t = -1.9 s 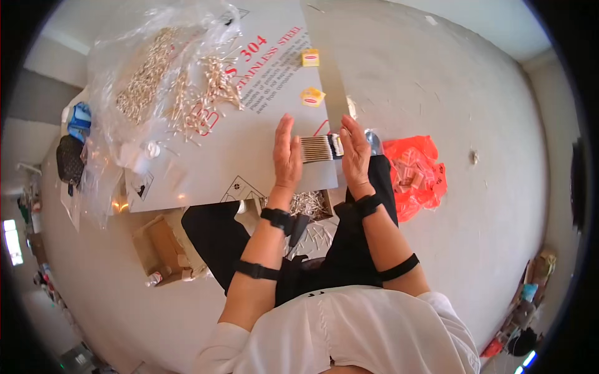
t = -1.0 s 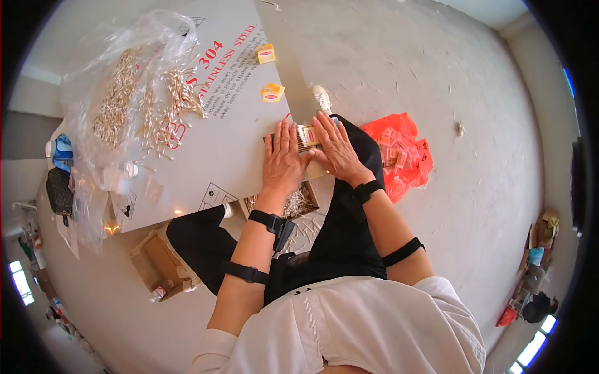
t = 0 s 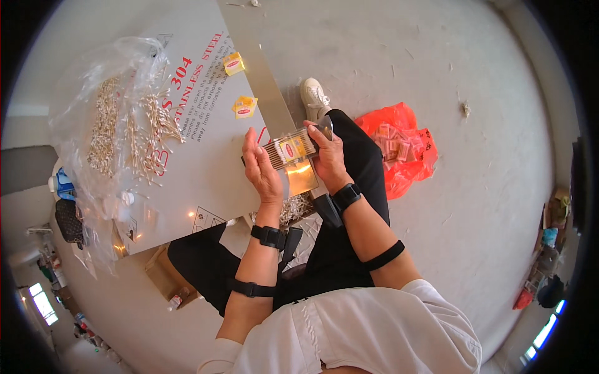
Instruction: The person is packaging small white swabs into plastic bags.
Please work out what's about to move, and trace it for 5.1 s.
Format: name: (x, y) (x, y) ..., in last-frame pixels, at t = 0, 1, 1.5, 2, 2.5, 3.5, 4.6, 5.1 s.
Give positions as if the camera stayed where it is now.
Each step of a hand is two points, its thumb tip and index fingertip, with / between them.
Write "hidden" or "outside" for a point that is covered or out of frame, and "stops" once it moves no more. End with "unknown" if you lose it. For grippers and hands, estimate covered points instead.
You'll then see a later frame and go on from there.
bunch of wooden cotton swabs: (279, 152) (291, 148) hidden hidden hidden hidden hidden hidden
bunch of wooden cotton swabs: hidden hidden (160, 157) (158, 154) (210, 161) (237, 160) (237, 160) (230, 165)
right hand: (310, 127)/(306, 123) (314, 127)/(308, 123) (275, 174)/(273, 170) (250, 167)/(248, 165) (248, 166)/(248, 163) (259, 161)/(261, 161) (232, 139)/(232, 136) (234, 165)/(233, 161)

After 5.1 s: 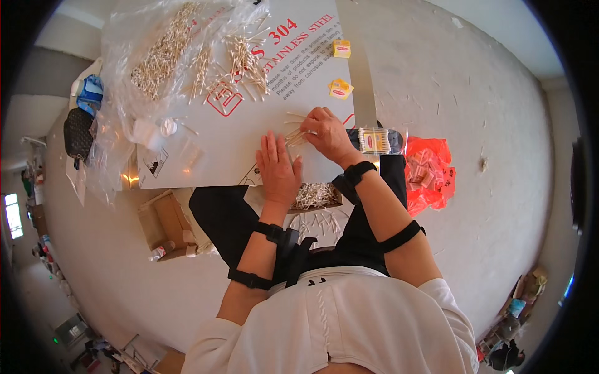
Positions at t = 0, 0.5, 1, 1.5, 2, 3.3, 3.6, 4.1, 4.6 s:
bunch of wooden cotton swabs: (297, 134) (297, 136) (300, 141) (300, 132) (298, 139) (307, 135) (308, 127) (309, 131) (311, 132)
left hand: (299, 158)/(281, 135) (303, 159)/(280, 135) (273, 160)/(254, 139) (297, 129)/(284, 106) (254, 89)/(240, 90) (318, 153)/(305, 119) (323, 141)/(302, 108) (313, 137)/(296, 109) (286, 116)/(278, 101)
right hand: (305, 135)/(307, 130) (306, 127)/(304, 124) (324, 186)/(323, 182) (303, 151)/(302, 116) (300, 153)/(305, 124) (335, 123)/(335, 111) (336, 135)/(337, 128) (338, 126)/(336, 114) (331, 113)/(330, 103)

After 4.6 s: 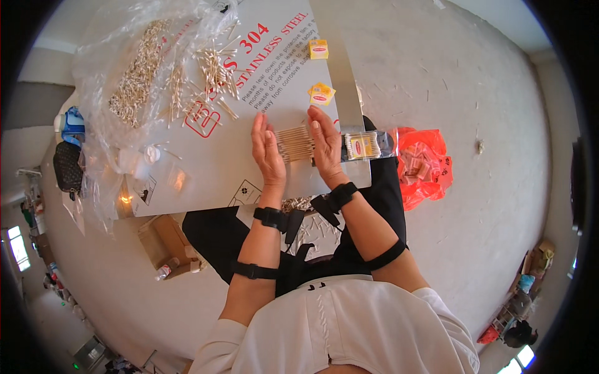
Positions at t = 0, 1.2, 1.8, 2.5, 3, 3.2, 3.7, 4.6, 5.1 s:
left hand: (266, 131)/(257, 114) (272, 164)/(260, 148) (269, 164)/(256, 148) (261, 134)/(247, 118) (285, 144)/(275, 126) (293, 166)/(296, 154) (297, 161)/(295, 161) (286, 134)/(285, 115) (320, 169)/(300, 134)
right hand: (314, 121)/(311, 110) (304, 134)/(307, 132) (317, 196)/(320, 194) (321, 128)/(317, 114) (317, 137)/(319, 128) (317, 159)/(318, 153) (312, 158)/(316, 156) (313, 153)/(316, 152) (326, 150)/(329, 151)

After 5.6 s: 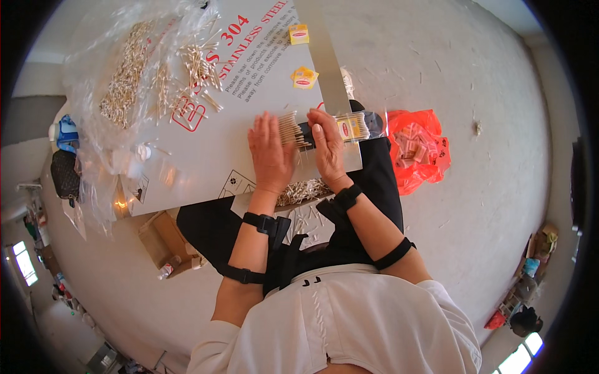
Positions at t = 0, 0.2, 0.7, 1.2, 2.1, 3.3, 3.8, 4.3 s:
left hand: (298, 144)/(276, 117) (270, 126)/(251, 106) (255, 125)/(242, 108) (276, 158)/(256, 134) unknown
right hand: (315, 125)/(313, 115) (306, 113)/(304, 98) (320, 110)/(315, 97) (324, 144)/(322, 141) (312, 143)/(311, 140) (307, 132)/(307, 127) stops

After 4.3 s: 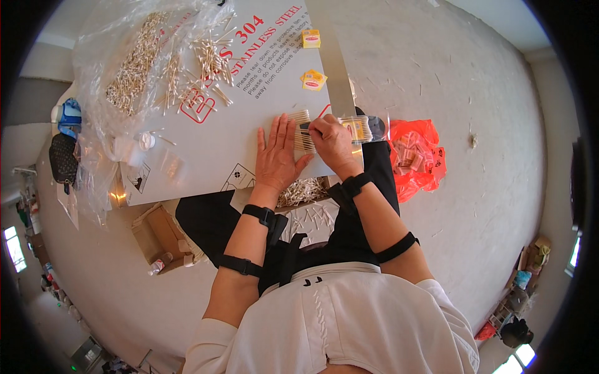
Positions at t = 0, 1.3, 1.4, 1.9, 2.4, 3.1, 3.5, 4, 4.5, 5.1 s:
bunch of wooden cotton swabs: (299, 131) (300, 137) (300, 139) (301, 146) (314, 135) (321, 134) (323, 132) (328, 131) (332, 131) (346, 131)
left hand: (311, 154)/(290, 119) (307, 153)/(291, 123) (308, 154)/(292, 124) (294, 142)/(281, 121) (307, 129)/(299, 111) (328, 154)/(314, 121) (327, 154)/(314, 121) (349, 148)/(332, 117) (325, 126)/(309, 104) (345, 124)/(327, 107)
right hand: (313, 131)/(312, 128) (302, 110)/(303, 112) (298, 104)/(300, 105) (317, 138)/(316, 125) (324, 122)/(324, 109) (333, 147)/(326, 120) (344, 144)/(353, 113) (345, 145)/(352, 113) (369, 115)/(362, 110) (367, 119)/(360, 116)

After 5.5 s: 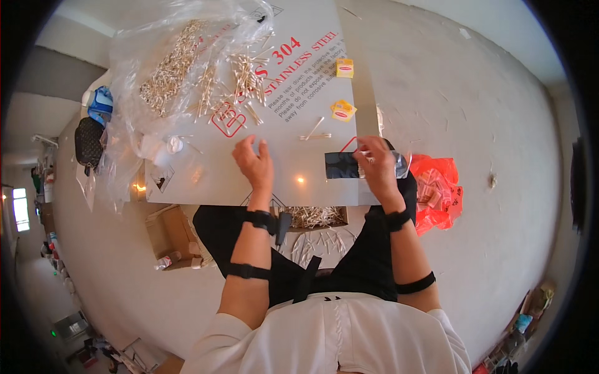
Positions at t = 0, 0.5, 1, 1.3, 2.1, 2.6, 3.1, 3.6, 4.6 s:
handful of loose wooden cotton swabs: (251, 112) (268, 118) (293, 144) (303, 142) (289, 136) (289, 142) (292, 141) (304, 142) (298, 145)
left hand: (263, 142)/(252, 135) (269, 125)/(264, 125) (278, 97)/(260, 99) (282, 81)/(263, 84) (235, 114)/(236, 104) (287, 120)/(280, 117) (283, 118)/(281, 116) (297, 138)/(294, 133) (290, 110)/(286, 111)
right hand: (360, 157)/(365, 137) (312, 154)/(314, 150) (308, 158)/(311, 134) (307, 158)/(311, 138) (306, 157)/(310, 138) (307, 157)/(311, 138) (309, 156)/(312, 141) (318, 163)/(322, 156) (312, 166)/(314, 159)

